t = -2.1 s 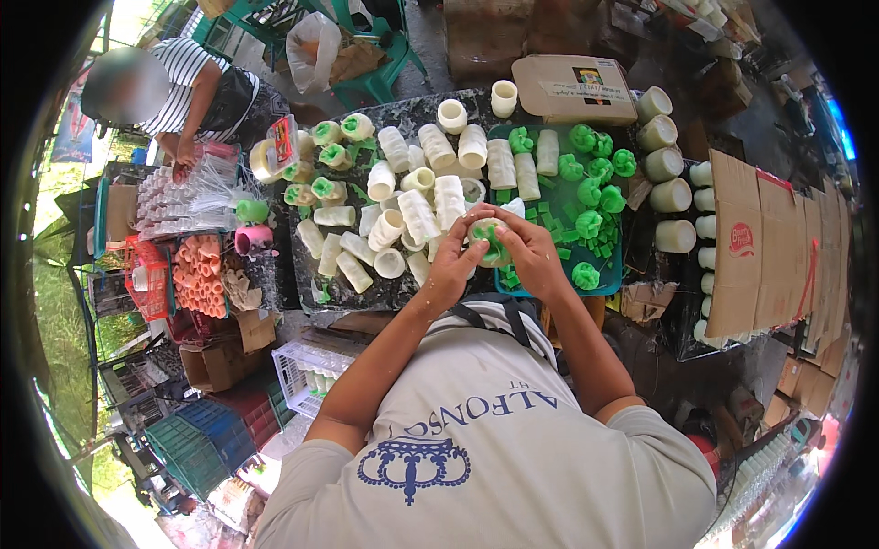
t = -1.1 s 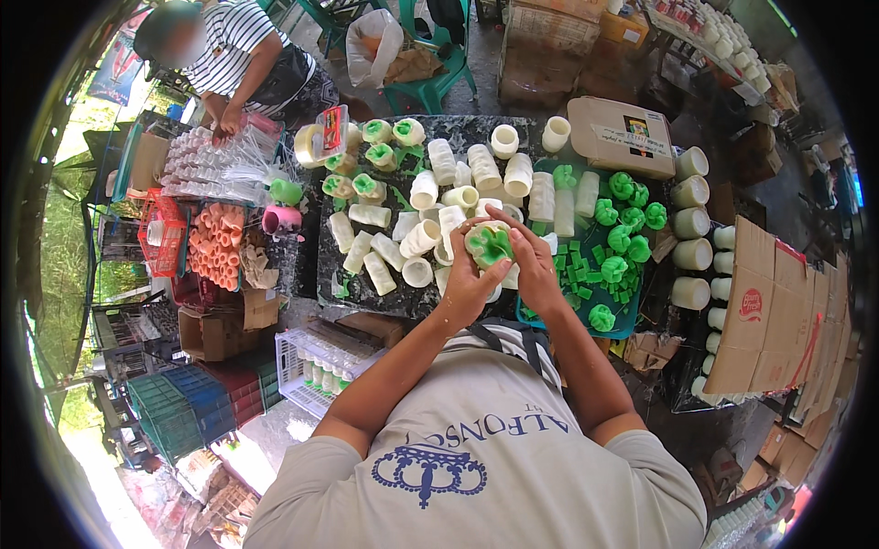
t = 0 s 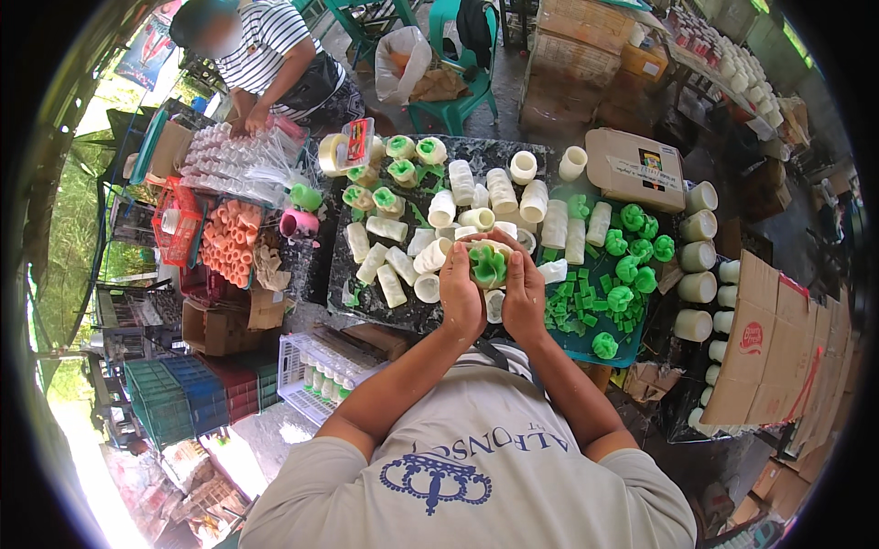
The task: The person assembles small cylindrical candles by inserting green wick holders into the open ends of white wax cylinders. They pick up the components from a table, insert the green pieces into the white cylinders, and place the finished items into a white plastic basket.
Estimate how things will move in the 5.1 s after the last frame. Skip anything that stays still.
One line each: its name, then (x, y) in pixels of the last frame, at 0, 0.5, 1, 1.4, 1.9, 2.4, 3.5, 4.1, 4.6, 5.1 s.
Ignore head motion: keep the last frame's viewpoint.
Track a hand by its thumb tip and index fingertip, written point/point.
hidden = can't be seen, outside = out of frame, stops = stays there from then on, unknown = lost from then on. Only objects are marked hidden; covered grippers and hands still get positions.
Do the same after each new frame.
cream cylinder with green insert: (488, 264) (507, 267) (508, 272) (500, 271) (503, 263) (488, 276) (460, 269) (428, 183) (432, 208) (432, 208)
left hand: (458, 245)/(481, 238) (470, 248)/(495, 231) (485, 254)/(506, 239) (474, 249)/(500, 248) (492, 256)/(500, 247) (469, 253)/(490, 253) (459, 264)/(467, 250) (391, 241)/(401, 235) (388, 228)/(381, 211) (418, 237)/(423, 227)
right hand: (518, 251)/(496, 233) (541, 248)/(507, 242) (529, 265)/(514, 247) (521, 261)/(500, 249) (521, 260)/(511, 248) (502, 276)/(502, 258) (450, 286)/(449, 241) (426, 188)/(430, 166) (433, 218)/(428, 199) (426, 208)/(432, 193)

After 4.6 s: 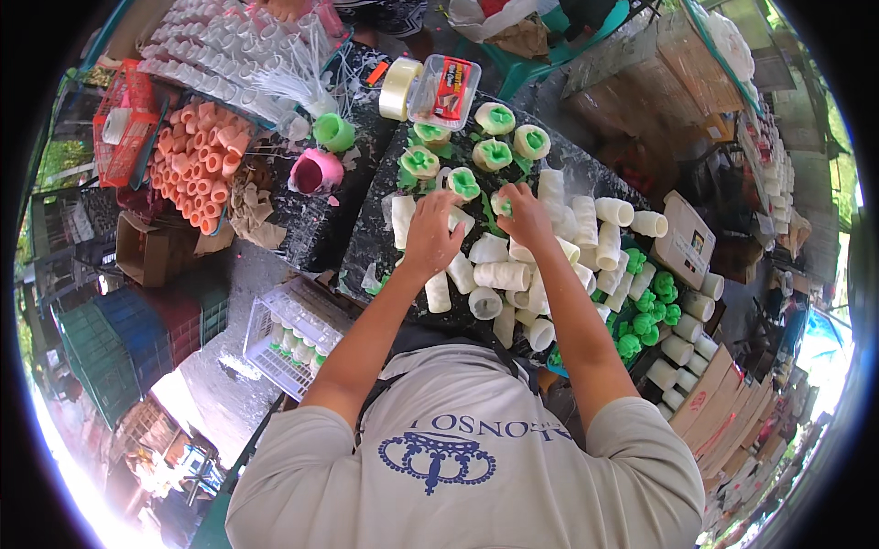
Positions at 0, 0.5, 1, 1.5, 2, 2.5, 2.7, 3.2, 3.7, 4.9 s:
ribbed white cylinder: (503, 276) (503, 276) (503, 276) (503, 276) (514, 255) (482, 289) (499, 284) stops
left hand: (460, 224)/(458, 200) (478, 232)/(484, 221) (479, 221)/(483, 216) (486, 238)/(491, 220) (487, 236)/(493, 218) (488, 242)/(496, 222) (486, 236)/(489, 220) (489, 239)/(485, 224) (501, 236)/(485, 226) (514, 241)/(522, 232)
right hand: (502, 216)/(504, 193) (498, 202)/(506, 183) (490, 221)/(497, 203) (485, 292)/(502, 280) (515, 265)/(522, 243) (486, 264)/(489, 264) (487, 251)/(493, 248) (490, 253)/(504, 246) (495, 249)/(505, 242) (517, 259)/(517, 262)

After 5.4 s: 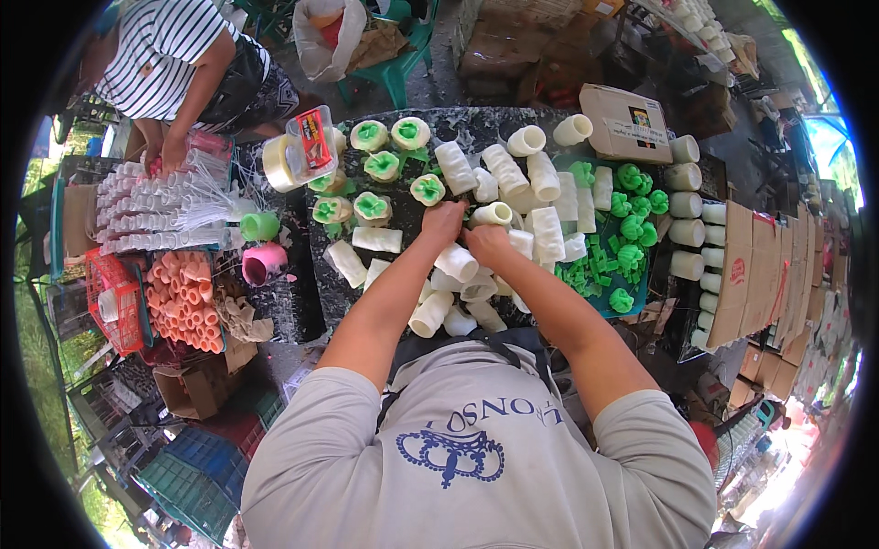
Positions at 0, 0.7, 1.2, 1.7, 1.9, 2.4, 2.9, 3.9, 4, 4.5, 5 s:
handful of green wax scraps: hidden (455, 221) (456, 225) (464, 230) (466, 230) (472, 232) (435, 217) (397, 253) (404, 248) (465, 221) hidden
left hand: (460, 214)/(460, 214) (456, 231)/(447, 220) (457, 241)/(449, 225) (456, 242)/(457, 231) (457, 241)/(459, 233) (464, 241)/(461, 236) (445, 219)/(434, 214) (390, 227)/(396, 234) (397, 227)/(404, 233) (459, 230)/(454, 222) (439, 245)/(439, 242)
right hand: (470, 240)/(471, 238) (486, 244)/(488, 231) (477, 222)/(472, 210) (476, 231)/(472, 213) (478, 230)/(477, 220) (482, 242)/(488, 229) (467, 230)/(477, 222) (464, 218)/(476, 214) (473, 219)/(481, 216) (476, 224)/(473, 212) (489, 194)/(491, 196)

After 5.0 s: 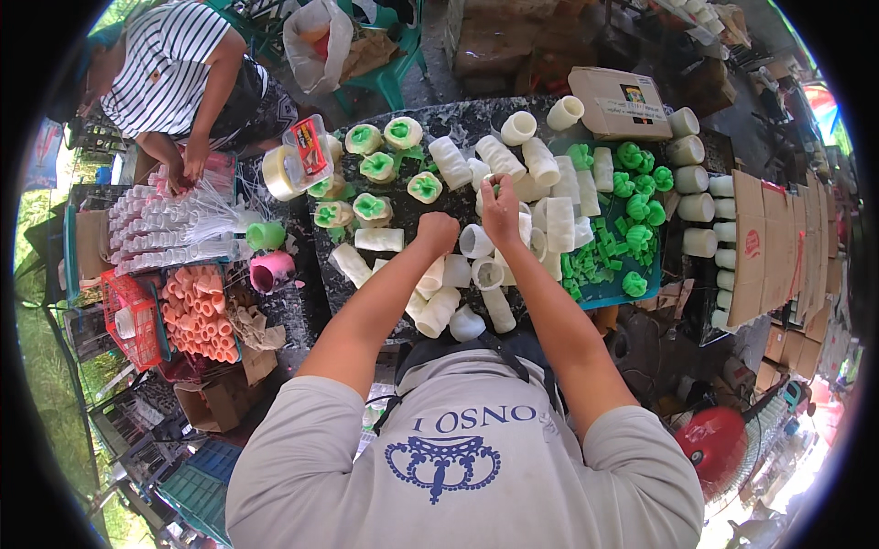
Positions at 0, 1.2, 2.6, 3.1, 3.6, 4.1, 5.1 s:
handful of green wax scraps: hidden (475, 219) (602, 422) (539, 397) hidden hidden hidden
left hand: (441, 242)/(442, 239) (466, 233)/(461, 209) (623, 411)/(622, 415) (608, 407)/(603, 405) (626, 396)/(625, 393) (473, 319)/(475, 310) (385, 320)/(373, 319)
right hand: (483, 184)/(486, 187) (476, 206)/(463, 206) (612, 417)/(611, 410) (538, 410)/(533, 398) (551, 414)/(546, 409) (615, 314)/(611, 309) (465, 239)/(456, 219)

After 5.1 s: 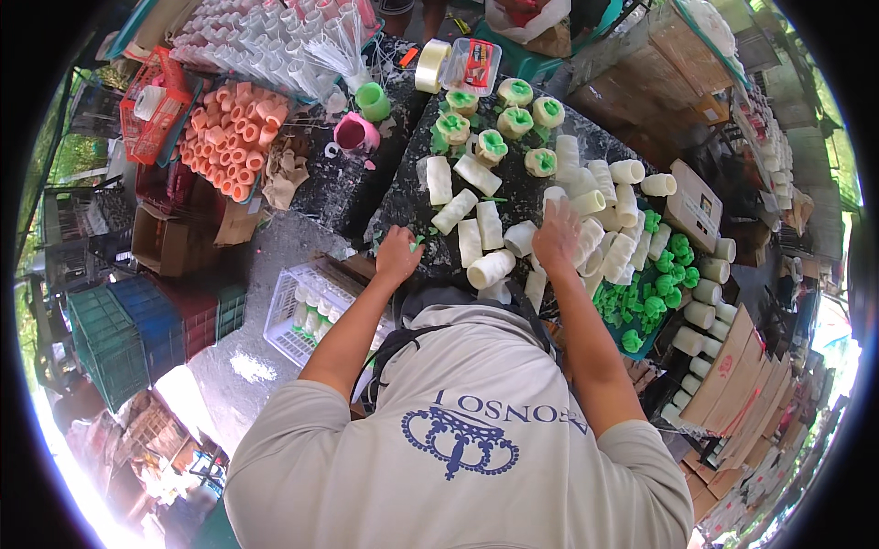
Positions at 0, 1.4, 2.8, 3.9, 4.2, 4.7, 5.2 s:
small bunch of green wax scraps: hidden (427, 230) (474, 196) (500, 193) (539, 211) (587, 274) (605, 290)
left hand: (422, 248)/(410, 241) (397, 264)/(395, 253) (387, 255)/(395, 255) (446, 227)/(434, 223) (443, 215)/(435, 221) (434, 207)/(417, 219) (416, 207)/(412, 217)
right hand: (545, 223)/(548, 203) (428, 241)/(434, 225) (468, 200)/(472, 197) (498, 198)/(505, 211) (513, 206)/(530, 228) (571, 260)/(577, 265) (594, 286)/(592, 280)

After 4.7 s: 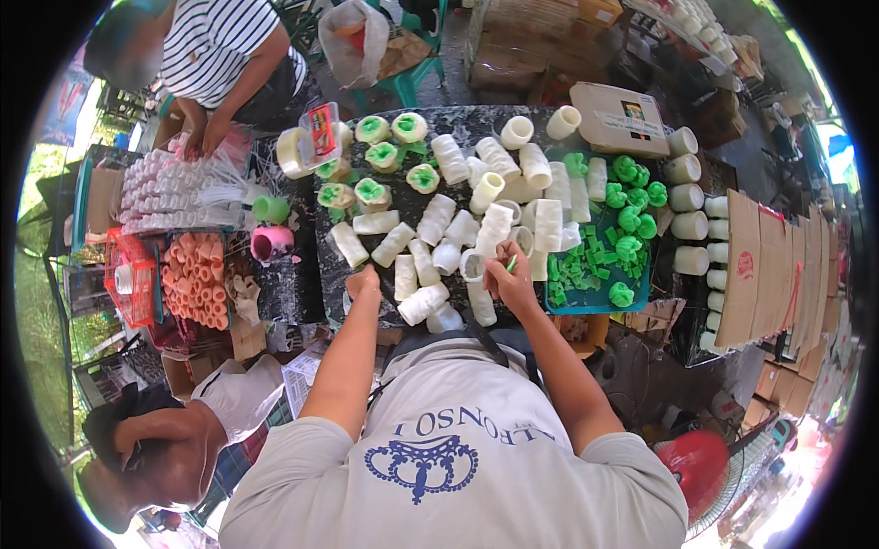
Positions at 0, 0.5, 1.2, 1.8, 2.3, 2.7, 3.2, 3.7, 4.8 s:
ribbed white cylinder: (449, 158) (449, 158) (449, 158) (449, 158) (449, 158) (449, 158) (448, 156) (473, 191) (471, 216)
small bunch of green wax scraps: (511, 264) (549, 265) (560, 264) hidden hidden hidden hidden hidden hidden
left hand: (371, 263)/(364, 279) (354, 270)/(357, 280) (322, 312)/(312, 315) (330, 306)/(322, 310) (319, 313)/(318, 318) (349, 311)/(347, 316) (363, 311)/(353, 316) (366, 316)/(359, 323) (427, 196)/(410, 188)
right hand: (486, 258)/(496, 259) (533, 268)/(529, 263) (555, 245)/(557, 259) (539, 262)/(543, 273) (543, 258)/(544, 271) (508, 246)/(512, 257) (458, 172)/(464, 167) (476, 202)/(492, 192) (594, 237)/(604, 239)

